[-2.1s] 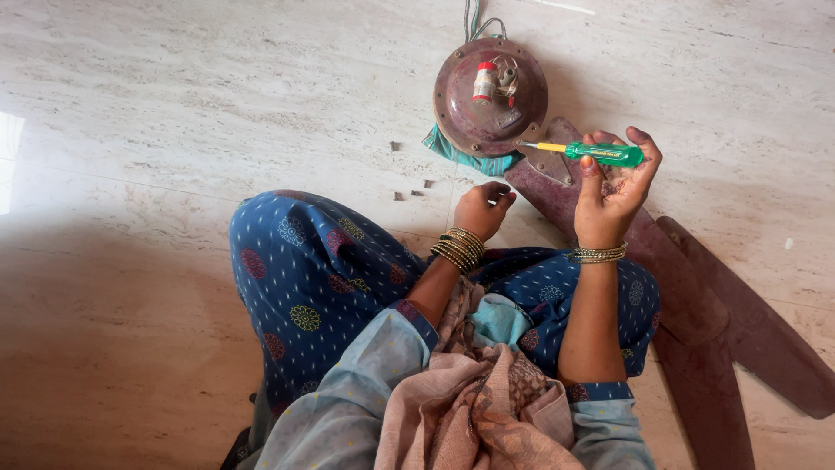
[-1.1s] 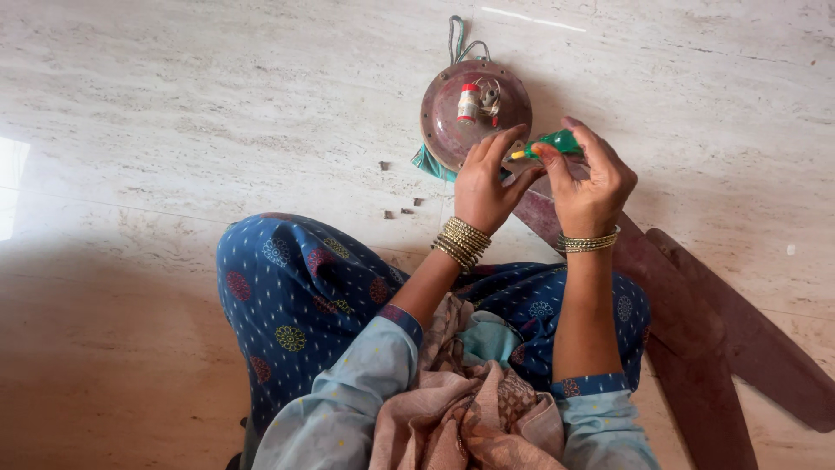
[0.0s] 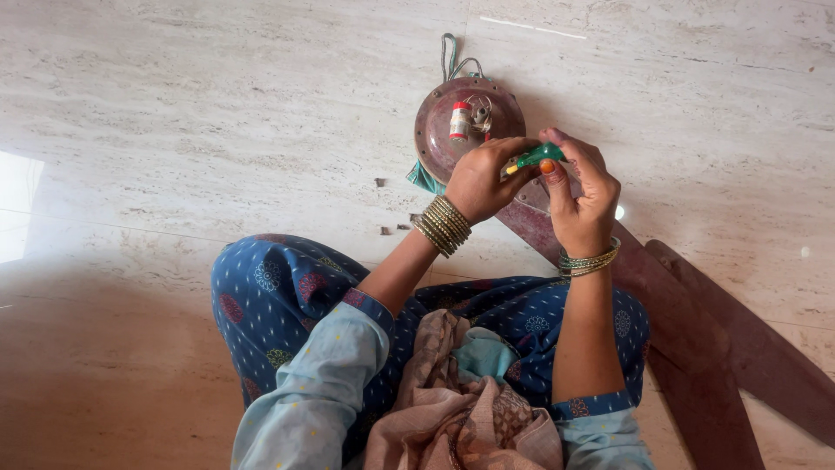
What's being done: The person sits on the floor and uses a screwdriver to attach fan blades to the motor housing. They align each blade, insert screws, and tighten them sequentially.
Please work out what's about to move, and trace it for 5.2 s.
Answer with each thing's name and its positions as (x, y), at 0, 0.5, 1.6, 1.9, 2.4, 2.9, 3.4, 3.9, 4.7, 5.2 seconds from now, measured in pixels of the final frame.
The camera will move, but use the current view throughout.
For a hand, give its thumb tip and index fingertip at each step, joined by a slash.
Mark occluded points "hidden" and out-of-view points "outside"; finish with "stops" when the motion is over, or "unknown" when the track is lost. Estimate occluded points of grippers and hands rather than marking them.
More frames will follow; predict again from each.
right hand: (539, 161)/(551, 137) (530, 168)/(550, 147) (529, 175)/(545, 148) (531, 175)/(548, 147) (526, 173)/(542, 148) (523, 171)/(547, 151) (518, 176)/(534, 152) (523, 171)/(542, 142) (522, 168)/(556, 153) (519, 171)/(535, 147)

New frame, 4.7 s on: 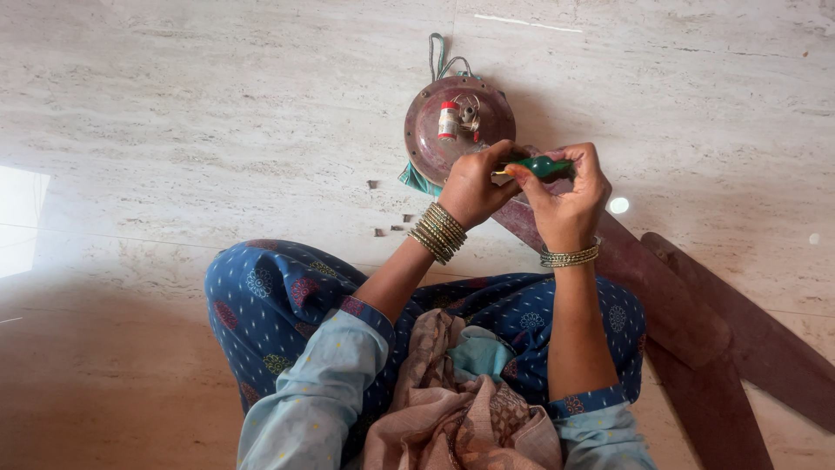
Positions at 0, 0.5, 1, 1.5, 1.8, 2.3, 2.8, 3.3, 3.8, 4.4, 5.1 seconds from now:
right hand: (514, 167)/(547, 150) (511, 169)/(526, 145) (512, 172)/(526, 147) (517, 175)/(529, 152) (510, 175)/(532, 153) (517, 168)/(534, 147) (527, 165)/(547, 144) (523, 159)/(546, 139) (528, 158)/(551, 138) (525, 161)/(549, 142) (526, 163)/(552, 145)

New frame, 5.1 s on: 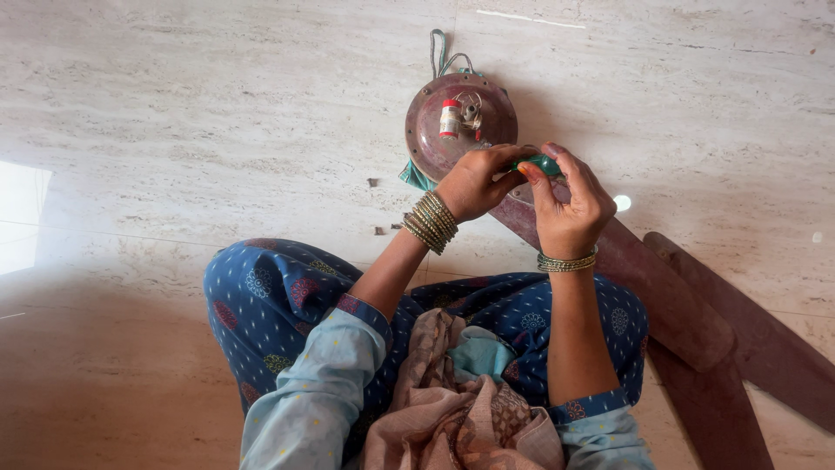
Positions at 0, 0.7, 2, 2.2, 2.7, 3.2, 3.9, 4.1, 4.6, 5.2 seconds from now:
green-handled screwdriver: (538, 164) (537, 166) (517, 162) (514, 167) (520, 153) (521, 159) (525, 158) (523, 159) (488, 123) (364, 190)
left hand: (526, 178)/(534, 151) (526, 180)/(536, 152) (517, 178)/(520, 147) (521, 181)/(523, 158) (518, 168)/(520, 139) (522, 177)/(524, 153) (525, 174)/(524, 147) (526, 174)/(525, 149) (500, 136)/(498, 117) (337, 160)/(363, 163)
right hand: (526, 164)/(552, 146) (526, 165)/(552, 145) (503, 166)/(527, 146) (508, 171)/(516, 145) (504, 158)/(530, 141) (514, 166)/(524, 139) (512, 159)/(527, 142) (522, 162)/(529, 138) (558, 176)/(568, 149) (501, 221)/(520, 191)

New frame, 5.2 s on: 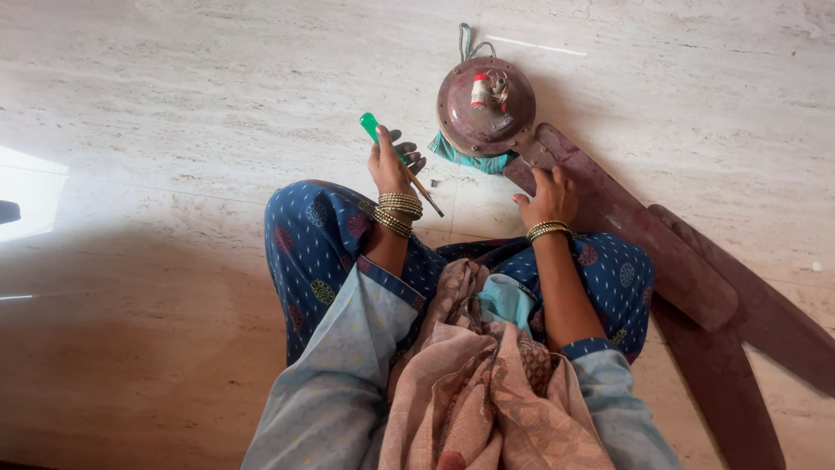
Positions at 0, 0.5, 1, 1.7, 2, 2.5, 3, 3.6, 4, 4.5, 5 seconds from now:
green-handled screwdriver: (397, 158) (401, 172) (402, 172) (476, 185) (472, 187) (415, 201) (416, 196) (416, 193) stops
round maroon fan motor housing: (485, 107) (485, 107) (485, 107) (485, 107) (485, 107) (485, 107) (486, 119) (484, 121) (490, 123) (492, 132) (494, 136)
maroon fan blade: (626, 228) (647, 206) (660, 205) (660, 205) (660, 205) (660, 205) (672, 115) (663, 101) (669, 95) (601, 16) outside
teal striped cloth bag: (465, 158) (465, 158) (465, 158) (465, 158) (465, 158) (465, 158) (507, 166) (518, 160) (532, 155) (546, 128) (445, 151)
left hand: (377, 127)/(396, 136) (384, 142)/(403, 151) (390, 143)/(408, 153) (484, 175)/(492, 177) (498, 173)/(494, 171) (431, 176)/(433, 183) stops
right hand: (516, 195)/(534, 167) (541, 185)/(545, 164) (509, 202)/(522, 181) (500, 231)/(507, 212) (497, 231)/(505, 211) (537, 194)/(537, 191) (593, 142)/(589, 141) (465, 164)/(464, 164) (479, 160)/(476, 165) (514, 172)/(516, 167) (535, 158)/(555, 166)

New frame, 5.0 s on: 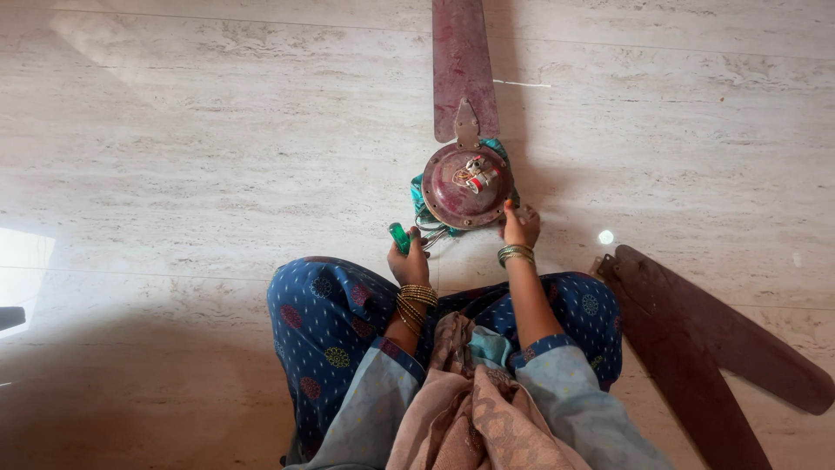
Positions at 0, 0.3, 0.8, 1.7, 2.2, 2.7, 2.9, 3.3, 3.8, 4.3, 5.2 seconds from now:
green-handled screwdriver: (402, 240) (404, 240) (404, 241) (409, 239) (409, 239) (407, 245) (408, 246) (416, 251) (564, 305) (518, 304) (442, 263)
round maroon fan motor housing: (466, 184) (465, 182) (469, 183) (475, 176) (474, 165) (475, 163) (468, 166) stops
maroon fan blade: (463, 63) (461, 65) (414, 76) (316, 131) (308, 199) (318, 217) (309, 217) stops
maroon fan blade: (684, 379) (684, 379) (684, 379) (684, 379) (684, 379) (684, 379) (684, 379) (684, 379) (681, 366) (668, 352) (627, 300)
teal striped cloth bag: (423, 202) (422, 203) (431, 215) (457, 224) (477, 214) (489, 209) stops
left hand: (415, 228)/(416, 233) (418, 228)/(418, 234) (418, 229)/(419, 234) (423, 225)/(424, 232) (424, 225)/(426, 232) (422, 226)/(423, 232) (422, 230)/(422, 235) (433, 236)/(432, 241) (587, 292)/(590, 294) (529, 273)/(535, 283) (456, 246)/(455, 250)
right hand: (506, 200)/(525, 204) (471, 219)/(471, 222) (495, 211)/(497, 210) (473, 221)/(509, 187) (496, 205)/(524, 180) (508, 202)/(525, 190) (575, 221)/(585, 209) (641, 325)/(695, 308) (640, 364)/(693, 319) (627, 345)/(672, 300) (600, 300)/(630, 265)

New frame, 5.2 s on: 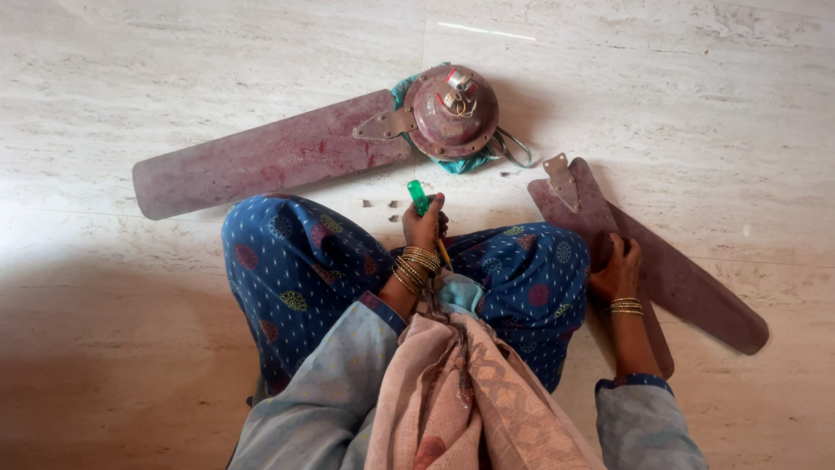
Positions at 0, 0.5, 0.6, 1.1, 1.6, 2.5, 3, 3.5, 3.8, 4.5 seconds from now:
green-handled screwdriver: (424, 211) (425, 212) (416, 213) (371, 176) (369, 182) (429, 172) (426, 164) (430, 172) stops
maroon fan blade: (271, 157) (271, 157) (271, 157) (271, 157) (271, 157) (277, 137) (272, 139) (275, 126) (274, 131) (273, 137)
maroon fan blade: (604, 264) (600, 270) (598, 273) (614, 268) (614, 268) (604, 253) (599, 247) (568, 225) (556, 220) (547, 215)
small metal screw: (504, 174) (504, 174) (504, 174) (511, 164) (412, 198) hidden hidden hidden hidden hidden
left hand: (441, 196)/(439, 200) (441, 205)/(441, 211) (430, 203)/(431, 209) (380, 160)/(382, 166) (379, 161)/(377, 168) (430, 146)/(432, 144) (422, 143)/(426, 138) (431, 155)/(428, 140) (435, 159)/(437, 152) (445, 158)/(444, 155)
right hand: (578, 262)/(613, 230) (578, 272)/(612, 243) (578, 267)/(610, 241) (510, 175)/(512, 163) (420, 202)/(417, 198) (575, 290)/(617, 251) (584, 283)/(616, 245) (576, 253)/(583, 221) (565, 246)/(568, 215) (562, 242)/(560, 215)

